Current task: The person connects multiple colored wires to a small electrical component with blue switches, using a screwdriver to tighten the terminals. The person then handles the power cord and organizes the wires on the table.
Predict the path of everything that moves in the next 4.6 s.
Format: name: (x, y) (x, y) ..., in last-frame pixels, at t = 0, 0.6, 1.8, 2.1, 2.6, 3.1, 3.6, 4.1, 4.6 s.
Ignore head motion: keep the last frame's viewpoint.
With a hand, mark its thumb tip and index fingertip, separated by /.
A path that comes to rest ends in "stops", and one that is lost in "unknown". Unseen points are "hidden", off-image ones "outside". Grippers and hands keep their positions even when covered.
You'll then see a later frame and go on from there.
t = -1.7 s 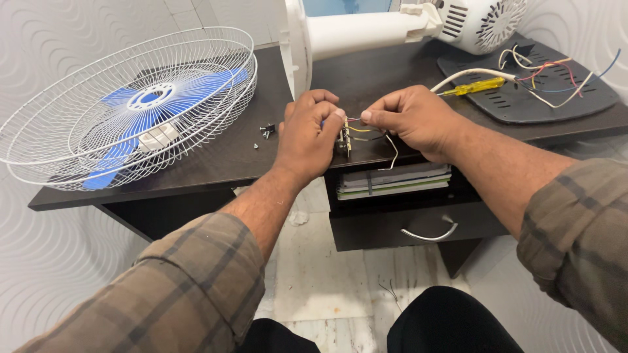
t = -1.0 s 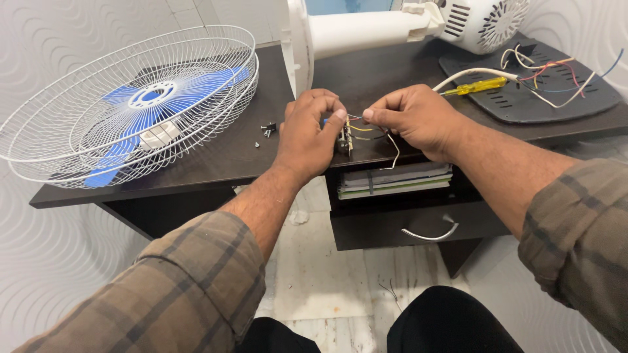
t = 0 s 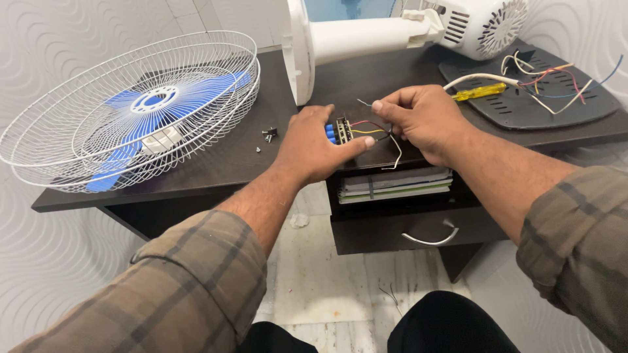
switch block with blue buttons: (341, 131) (346, 123) (349, 122) (350, 122) (351, 123) (352, 127) (353, 125) (353, 126) (352, 143)
left hand: (366, 146)/(326, 108) (359, 146)/(348, 105) (364, 152)/(354, 97) (365, 153)/(355, 97) (365, 156)/(357, 98) (367, 158)/(359, 101) (368, 155)/(358, 100) (371, 146)/(357, 105) (353, 123)/(354, 109)
right hand: (375, 107)/(376, 115) (371, 110)/(370, 116) (374, 114)/(373, 126) (374, 114)/(373, 125) (375, 113)/(374, 127) (375, 116)/(374, 128) (372, 115)/(373, 125) (370, 112)/(373, 122) (366, 115)/(368, 121)

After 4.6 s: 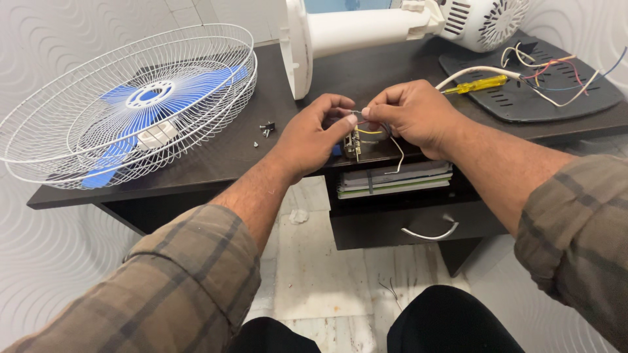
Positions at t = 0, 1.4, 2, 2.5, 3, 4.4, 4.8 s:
switch block with blue buttons: (351, 141) (340, 119) (340, 138) stops
left hand: (352, 122)/(353, 108) (351, 130)/(351, 108) (346, 119)/(345, 122) (335, 97)/(340, 114) (349, 122)/(344, 121) (343, 116)/(342, 119) (347, 114)/(340, 113)
right hand: (365, 113)/(367, 120) (365, 118)/(362, 117) (360, 125)/(356, 123) (360, 123)/(358, 122) (362, 125)/(360, 125) (362, 122)/(360, 123) (362, 120)/(360, 122)

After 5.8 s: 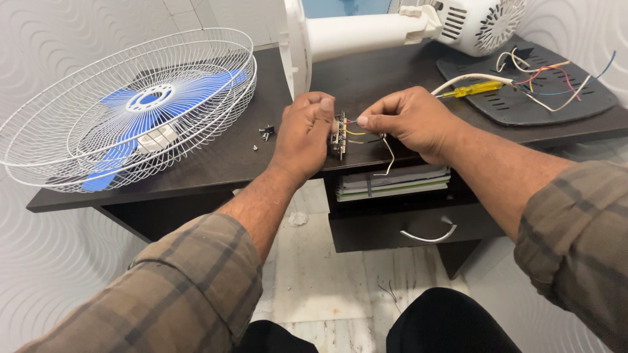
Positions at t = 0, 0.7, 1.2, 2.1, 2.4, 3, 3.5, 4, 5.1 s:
switch block with blue buttons: (339, 135) (338, 136) (341, 142) (338, 132) (339, 131) (343, 122) (341, 120) (344, 120) (344, 123)
left hand: (332, 101)/(337, 118) (333, 108)/(333, 121) (346, 120)/(344, 122) (362, 147)/(323, 101) (364, 148)/(338, 117) (359, 154)/(346, 104) (360, 151)/(346, 98) (363, 152)/(350, 95) (366, 158)/(353, 97)
right hand: (362, 123)/(362, 126) (362, 117)/(364, 124) (360, 122)/(360, 125) (369, 114)/(367, 116) (370, 111)/(367, 114) (365, 113)/(365, 116) (370, 109)/(366, 103) (371, 111)/(368, 116) (368, 114)/(367, 120)

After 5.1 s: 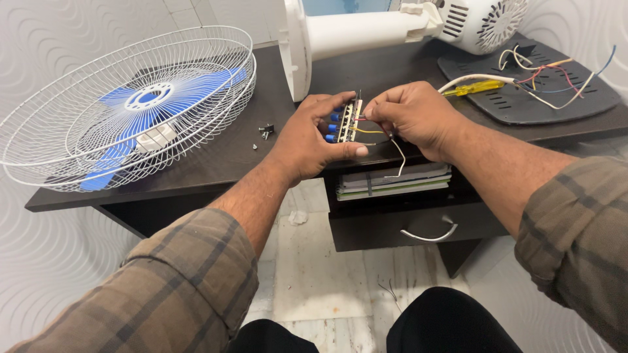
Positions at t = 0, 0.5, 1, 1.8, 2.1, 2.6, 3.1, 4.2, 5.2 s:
switch block with blue buttons: (345, 122) (347, 120) (349, 119) (349, 120) (352, 124) (352, 139) (347, 135) (345, 138) (349, 142)
left hand: (367, 157)/(354, 96) (367, 153)/(355, 95) (367, 154)/(356, 93) (371, 154)/(358, 96) (371, 154)/(356, 98) (359, 124)/(350, 123) (341, 112)/(342, 118) (332, 115)/(333, 118) (345, 129)/(343, 126)
right hand: (369, 113)/(368, 119) (370, 111)/(368, 116) (370, 109)/(370, 114) (367, 110)/(366, 115) (367, 112)/(366, 115) (364, 117)/(362, 118) (362, 120)/(358, 117) (362, 122)/(362, 124) (363, 126)/(365, 125)

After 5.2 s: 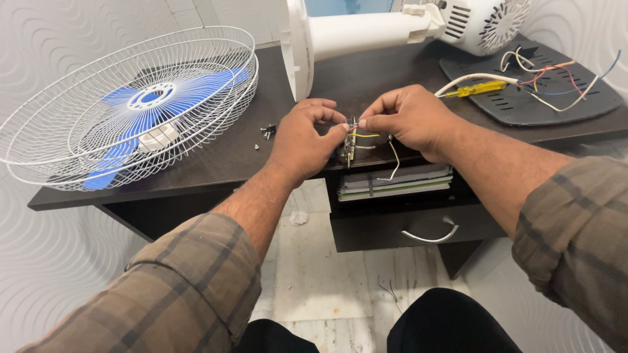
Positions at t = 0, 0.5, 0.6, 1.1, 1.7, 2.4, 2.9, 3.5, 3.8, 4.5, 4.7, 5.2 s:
left hand: (345, 130)/(342, 127) (347, 129)/(342, 129) (347, 128)/(342, 129) (348, 122)/(348, 120) (360, 139)/(352, 121) (362, 140)/(351, 120) (352, 124)/(348, 115) (349, 122)/(341, 126) (345, 113)/(340, 111) (350, 117)/(340, 107) (351, 116)/(339, 107) (355, 119)/(349, 110)
right hand: (363, 126)/(364, 126) (362, 125)/(363, 126) (363, 125)/(364, 125) (363, 122)/(363, 122) (369, 119)/(365, 113) (368, 114)/(367, 113) (363, 123)/(364, 132) stops

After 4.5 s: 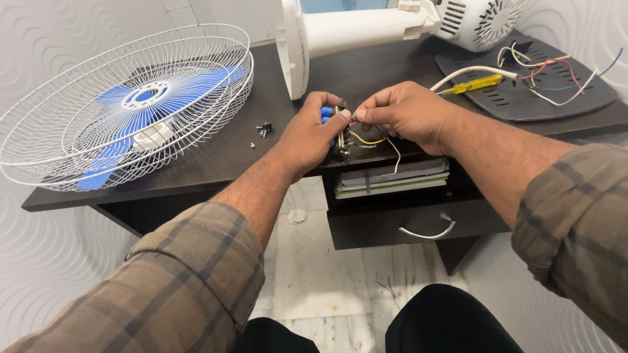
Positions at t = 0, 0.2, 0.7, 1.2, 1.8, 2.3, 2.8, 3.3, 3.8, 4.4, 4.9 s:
switch block with blue buttons: (341, 135) (342, 135) (347, 130) (342, 119) (345, 118) (344, 117) (344, 118) (338, 131) (333, 125) (338, 126) (344, 121)
white cable with colored wires: (459, 71) (460, 70) (457, 70) (457, 72) (458, 67) (459, 68) (459, 68) (460, 73) (460, 73) (448, 77) (458, 73)
left hand: (347, 115)/(336, 105) (347, 114)/(336, 105) (352, 117)/(346, 107) (351, 122)/(343, 107) (358, 125)/(345, 105) (358, 123)/(345, 105) (357, 120)/(344, 106) (336, 112)/(326, 101) (329, 142)/(323, 100) (333, 140)/(324, 104) (338, 146)/(331, 103)
right hand: (356, 117)/(356, 123) (355, 117)/(359, 125) (360, 117)/(360, 125) (361, 109)/(359, 123) (361, 115)/(361, 126) (364, 113)/(361, 122) (365, 111)/(362, 120) (399, 85)/(400, 91) (404, 94)/(403, 87) (391, 159)/(385, 150) (400, 98)/(395, 102)

